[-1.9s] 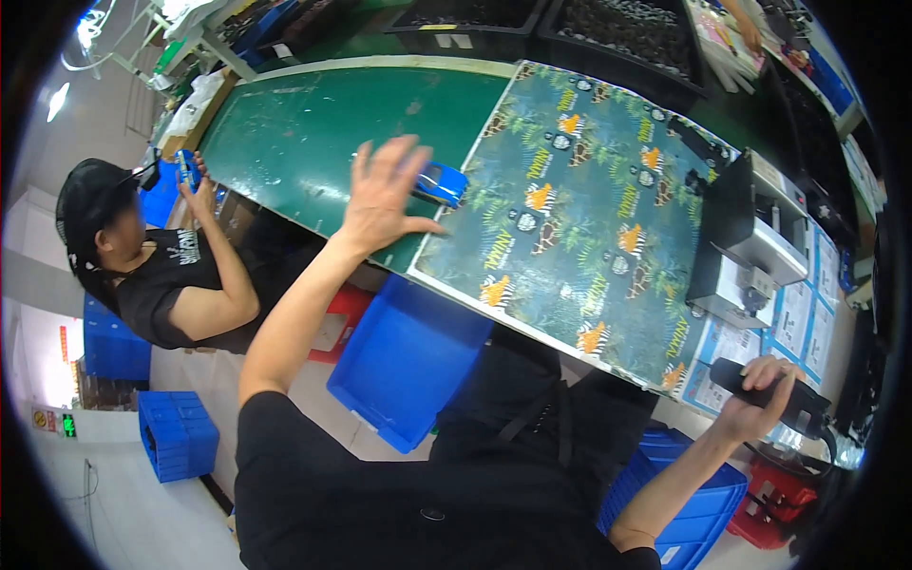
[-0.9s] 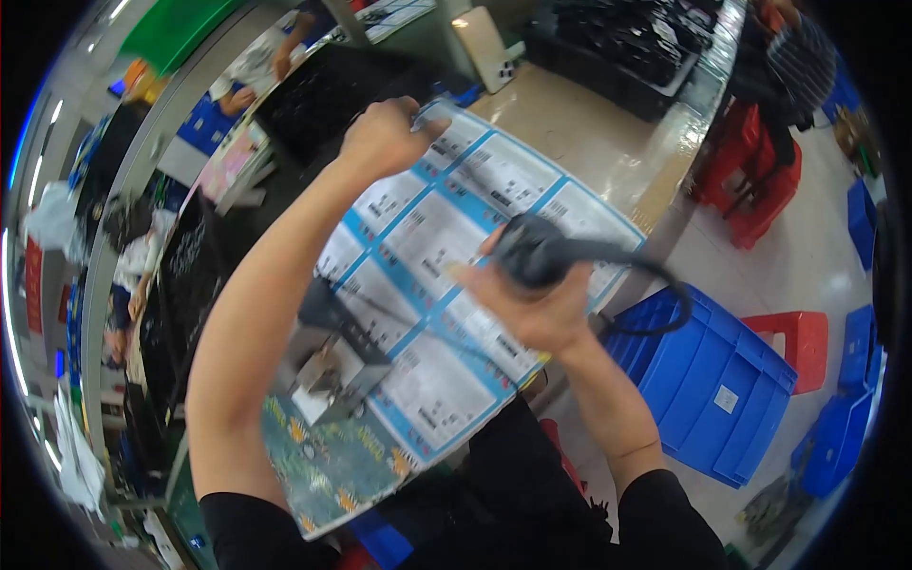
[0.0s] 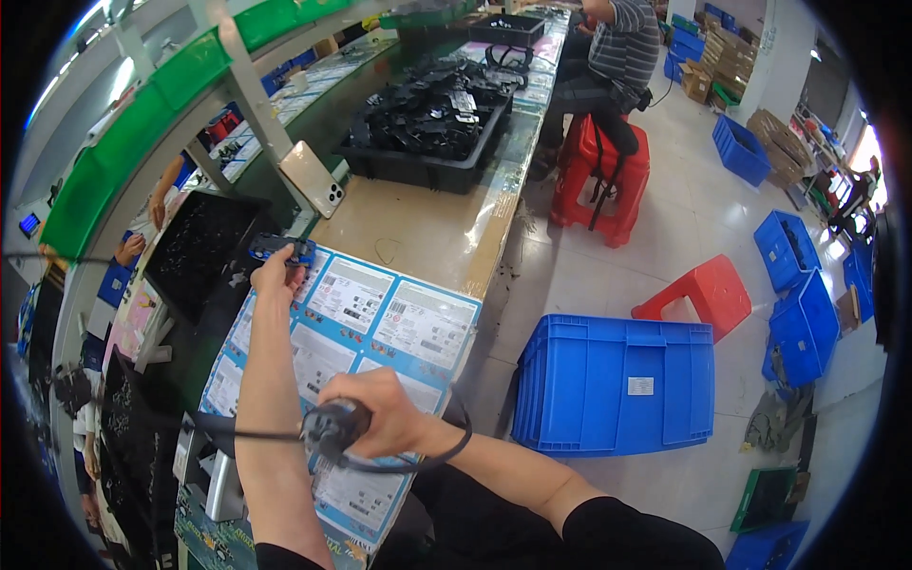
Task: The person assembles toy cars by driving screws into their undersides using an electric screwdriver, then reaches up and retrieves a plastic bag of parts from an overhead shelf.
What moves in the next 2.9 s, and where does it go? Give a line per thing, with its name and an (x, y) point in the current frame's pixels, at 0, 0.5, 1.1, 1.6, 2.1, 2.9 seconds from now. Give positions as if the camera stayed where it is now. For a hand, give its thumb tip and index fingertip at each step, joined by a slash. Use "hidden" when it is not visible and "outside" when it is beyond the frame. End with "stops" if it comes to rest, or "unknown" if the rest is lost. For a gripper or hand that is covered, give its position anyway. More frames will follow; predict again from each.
blue toy car: (284, 251) (125, 502) outside (296, 559) (299, 560) (307, 569)
black electric screwdriver: (339, 425) (367, 410) (238, 516) (279, 518) (272, 548) (275, 553)
left hand: (290, 244)/(289, 256) (138, 513)/(117, 476) outside/(281, 562) (277, 557)/(271, 548) (286, 559)/(274, 552) (290, 562)/(282, 554)
right hand: (333, 436)/(323, 407) (321, 409)/(332, 396) (217, 517)/(219, 509) (232, 506)/(239, 506) (240, 545)/(238, 538) (255, 548)/(251, 539)

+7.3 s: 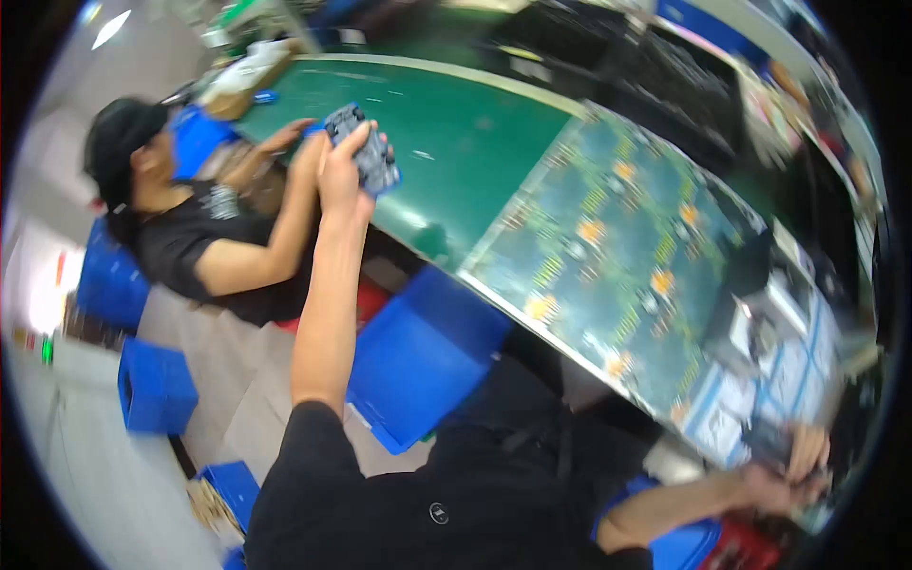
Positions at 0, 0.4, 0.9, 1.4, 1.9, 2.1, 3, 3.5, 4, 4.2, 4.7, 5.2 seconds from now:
blue toy car: (363, 151) (621, 360) (612, 368) (676, 385) (639, 353) (614, 320) (624, 328) (622, 331) (626, 336) (625, 333) (627, 270) (267, 80)
black electric screwdriver: (787, 453) (761, 450) (761, 443) (752, 438) (771, 422) (809, 417) (792, 412) (755, 412) (748, 420) (750, 421) (776, 434) (784, 395)
left hand: (361, 135)/(361, 128) (666, 365)/(675, 332) (668, 377)/(678, 350) (685, 401)/(704, 367) (674, 351)/(676, 327) (663, 332)/(665, 301) (667, 343)/(669, 303) (669, 342)/(670, 303) (671, 345)/(672, 311) (670, 341)/(673, 310) (649, 313)/(674, 267) (418, 172)/(386, 133)
right hand: (822, 473)/(818, 462) (801, 481)/(806, 446) (789, 464)/(792, 435) (773, 476)/(773, 455) (804, 456)/(805, 413) (841, 423)/(839, 400) (821, 395)/(809, 386) (753, 399)/(748, 389) (723, 428)/(737, 409) (733, 429)/(739, 405) (796, 427)/(789, 420) (781, 381)/(788, 371)

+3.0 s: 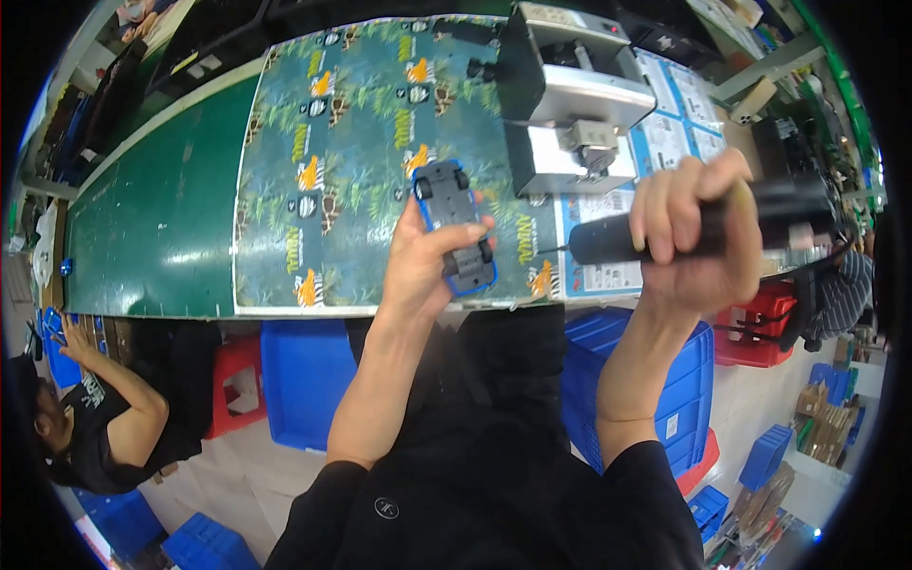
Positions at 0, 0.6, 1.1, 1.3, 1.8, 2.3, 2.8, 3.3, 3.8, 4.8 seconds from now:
blue toy car: (455, 228) (453, 232) (460, 235) (458, 232) (410, 176) (62, 245) stops
black electric screwdriver: (701, 228) (624, 273) (616, 292) (621, 292) (699, 250) (686, 193) (694, 203) (683, 204) stops
left hand: (475, 232)/(455, 185) (474, 230)/(455, 186) (479, 232)/(465, 191) (477, 226)/(466, 189) (438, 211)/(432, 146) (181, 235)/(140, 226) (185, 229)/(164, 231) (180, 235)/(164, 236) stops
right hand: (737, 195)/(705, 190) (590, 274)/(582, 254) (559, 341)/(582, 290) (582, 332)/(584, 281) (721, 236)/(707, 229) (670, 183)/(675, 166) (603, 254)/(636, 221) (197, 216)/(190, 197) (242, 248)/(251, 248) (240, 250)/(250, 248)

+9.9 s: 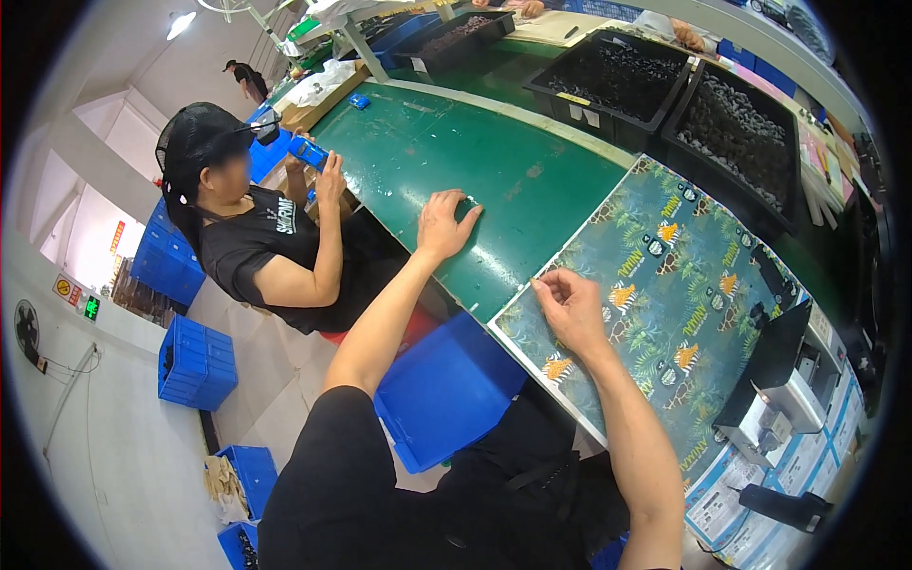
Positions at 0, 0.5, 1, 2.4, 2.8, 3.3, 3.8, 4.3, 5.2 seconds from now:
right hand: (535, 286)/(540, 290) (535, 284)/(539, 287) (537, 282)/(540, 288) (537, 287)/(541, 291) (535, 283)/(539, 286) (535, 287)/(541, 288) (536, 287)/(540, 290) (539, 281)/(542, 285) (623, 238)/(658, 211)

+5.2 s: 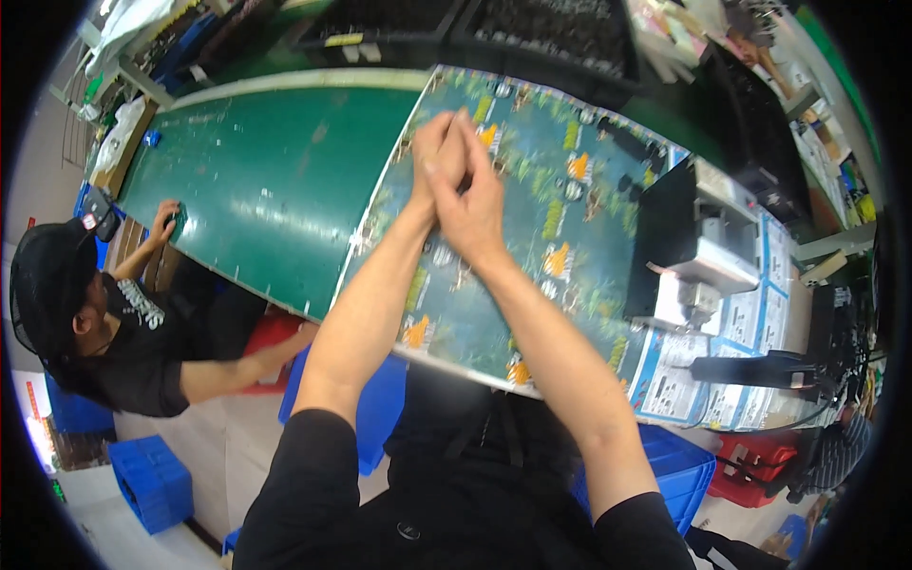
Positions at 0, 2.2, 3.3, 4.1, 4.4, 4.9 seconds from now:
left hand: (465, 115)/(469, 140) (513, 156)/(505, 155) (504, 156)/(497, 153) (538, 200)/(532, 199) (564, 258)/(557, 255) (557, 239)/(549, 239)
right hand: (436, 167)/(470, 122) (371, 263)/(390, 261) (353, 261)/(380, 259) (367, 286)/(392, 282) (381, 310)/(402, 303) (476, 416)/(484, 406)

